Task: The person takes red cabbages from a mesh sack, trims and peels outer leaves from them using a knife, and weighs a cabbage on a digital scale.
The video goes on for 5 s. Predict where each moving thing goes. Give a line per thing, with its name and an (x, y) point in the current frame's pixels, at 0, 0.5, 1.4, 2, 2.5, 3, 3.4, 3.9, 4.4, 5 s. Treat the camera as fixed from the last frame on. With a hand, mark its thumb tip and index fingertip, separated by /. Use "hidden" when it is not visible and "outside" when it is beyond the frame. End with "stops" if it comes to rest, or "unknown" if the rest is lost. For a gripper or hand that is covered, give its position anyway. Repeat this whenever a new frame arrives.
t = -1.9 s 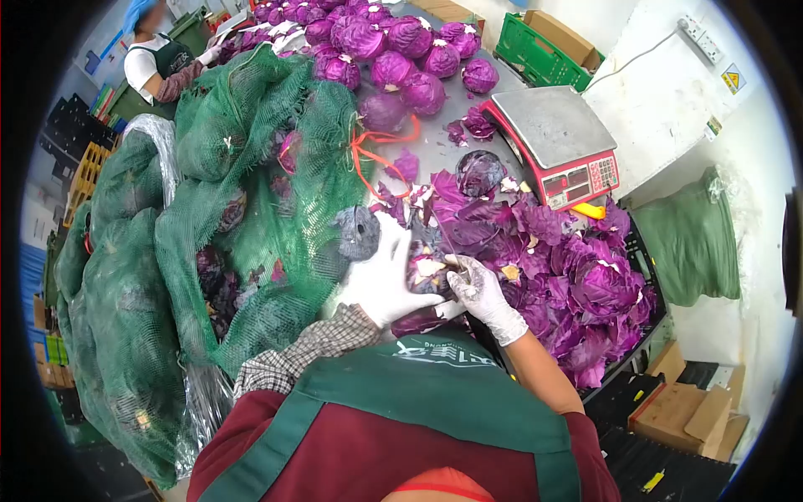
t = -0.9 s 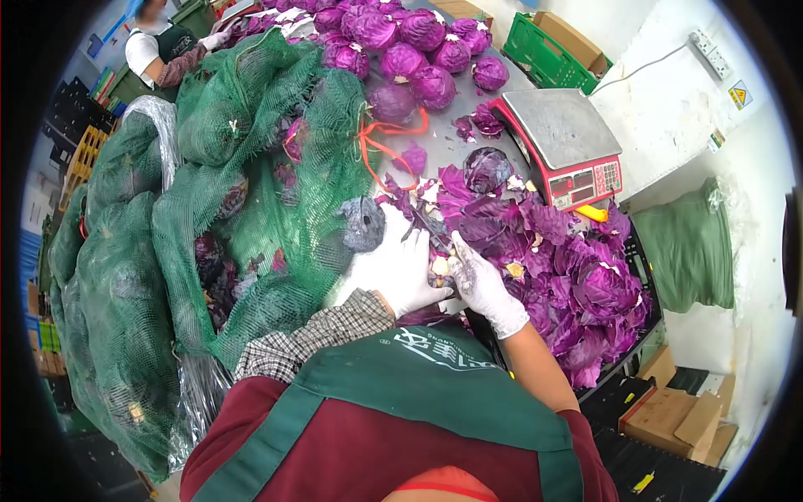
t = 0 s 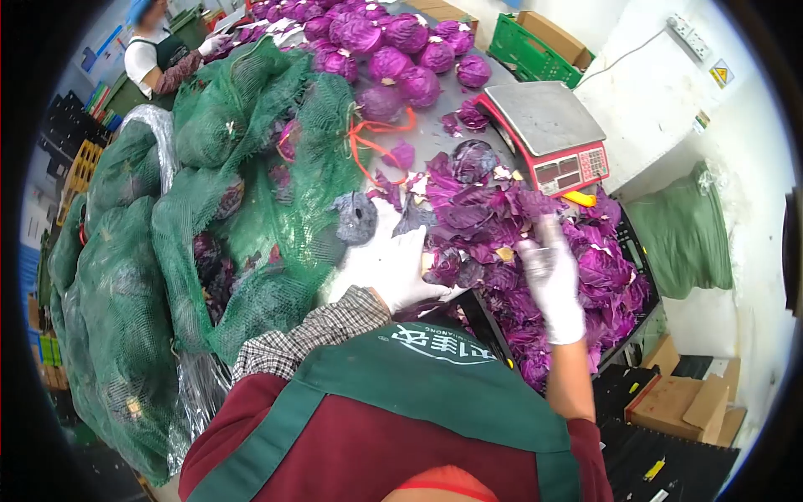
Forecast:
red cabbage: (433, 265) (437, 266) (429, 253) (437, 256) (430, 244) (434, 248) (404, 265) (413, 252) (415, 254) (392, 252)
knife with wooden handle: (532, 226) (465, 243) (457, 246) (454, 231) (459, 226) (450, 227) (468, 229) (428, 236) (415, 231) (480, 202)
left hand: (441, 289)/(418, 227) (451, 292)/(433, 232) (436, 282)/(413, 220) (451, 282)/(430, 215) (437, 270)/(406, 207) (452, 271)/(416, 215) (406, 275)/(395, 234) (414, 233)/(410, 232) (416, 238)/(417, 233) (361, 217)/(393, 214)
right hand: (521, 249)/(541, 221) (460, 263)/(463, 248) (454, 262)/(457, 246) (461, 240)/(462, 221) (462, 246)/(473, 216) (462, 236)/(462, 220) (478, 229)/(474, 225) (438, 257)/(436, 238) (439, 257)/(434, 244) (461, 244)/(468, 215)

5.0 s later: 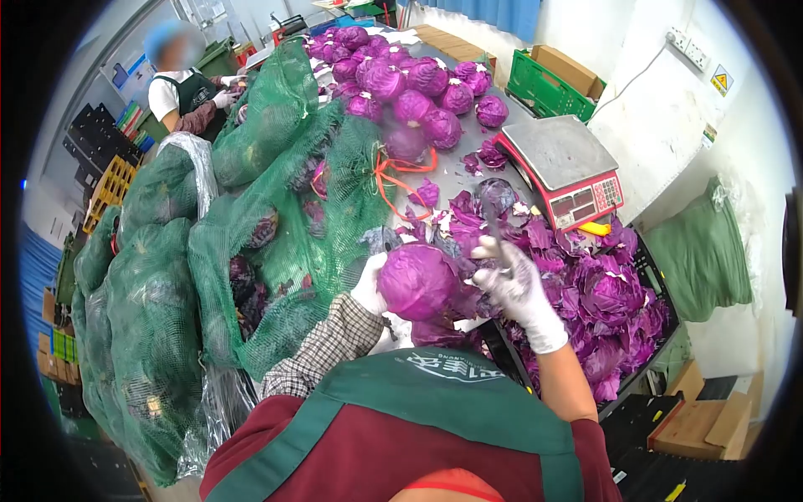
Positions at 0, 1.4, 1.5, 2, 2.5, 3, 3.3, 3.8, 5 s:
red cabbage: (417, 281) (431, 304) (431, 303) (424, 313) (440, 273) (448, 274) (451, 290) (448, 283) (444, 299)
knife with wooden handle: (494, 233) (455, 275) (451, 277) (518, 250) (507, 268) (484, 265) (475, 275) (468, 285) (465, 294)
left hand: (389, 249)/(418, 247) (410, 284)/(435, 263) (416, 291)/(434, 263) (382, 302)/(437, 254) (402, 255)/(436, 244) (449, 303)/(433, 240) (454, 315)/(438, 256) (461, 306)/(437, 258) (449, 311)/(416, 242)
right hand: (477, 272)/(485, 246) (464, 306)/(471, 291) (465, 306)/(471, 290) (503, 262)/(501, 249) (491, 285)/(496, 270) (474, 279)/(472, 267) (472, 285)/(468, 277) (464, 292)/(473, 268) (464, 305)/(472, 281)

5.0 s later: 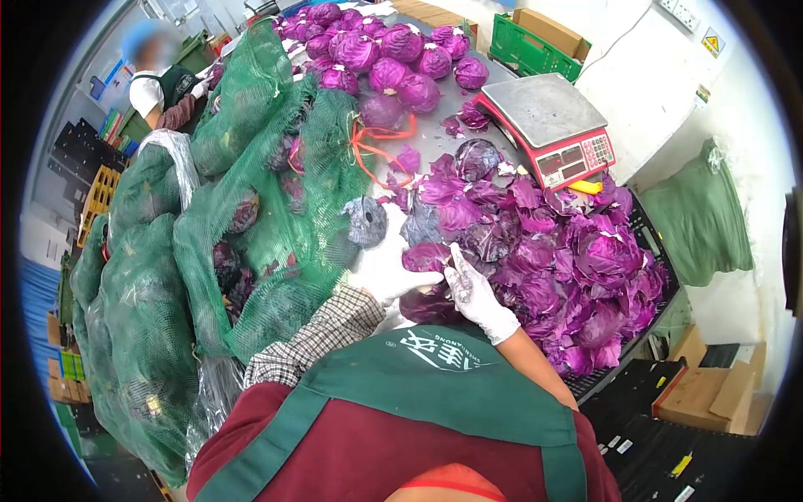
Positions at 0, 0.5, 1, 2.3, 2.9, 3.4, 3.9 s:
red cabbage: (427, 266) (426, 261) (425, 247) (438, 259) (435, 260) (440, 278) (436, 288)
knife with wooden handle: (450, 260) (449, 251) (546, 218) (463, 242) (469, 254) (496, 248) (442, 266)
left hand: (433, 278)/(394, 208) (435, 275)/(407, 224) (426, 263)/(406, 216) (443, 279)/(416, 235) (428, 255)/(403, 213) (425, 261)/(422, 228) (423, 262)/(414, 240)
right hand: (450, 271)/(457, 245) (453, 258)/(453, 243) (525, 243)/(545, 216) (468, 266)/(469, 259) (453, 274)/(464, 258) (487, 262)/(496, 233) (469, 287)/(470, 272)

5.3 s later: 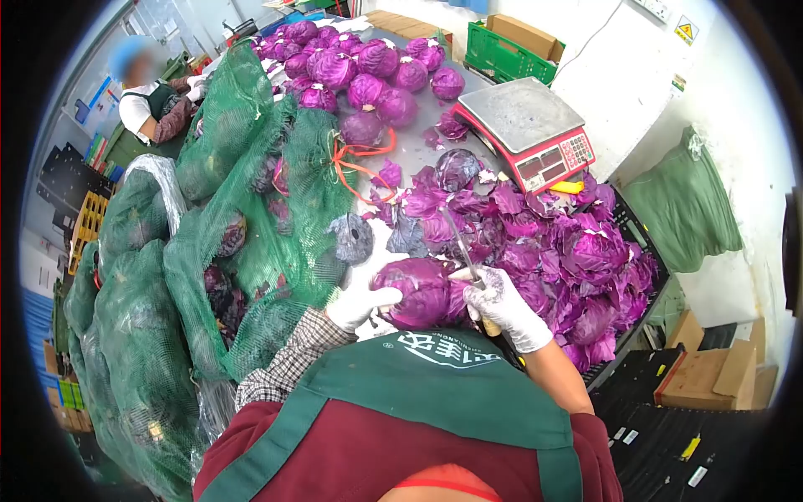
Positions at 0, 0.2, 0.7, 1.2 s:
red cabbage: (412, 292) (408, 281) (412, 264) (453, 260)
knife with wooden handle: (468, 261) (486, 247) (592, 246) (483, 243)
large purple cabbage leaf: (454, 296) (456, 286) (550, 262) hidden
left hand: (401, 298)/(407, 259) (373, 262)/(404, 246) (373, 229)/(423, 228) (419, 216)/(464, 231)
right hand: (460, 294)/(453, 281) (466, 280)/(455, 264) (572, 270)/(573, 257) (480, 280)/(487, 267)

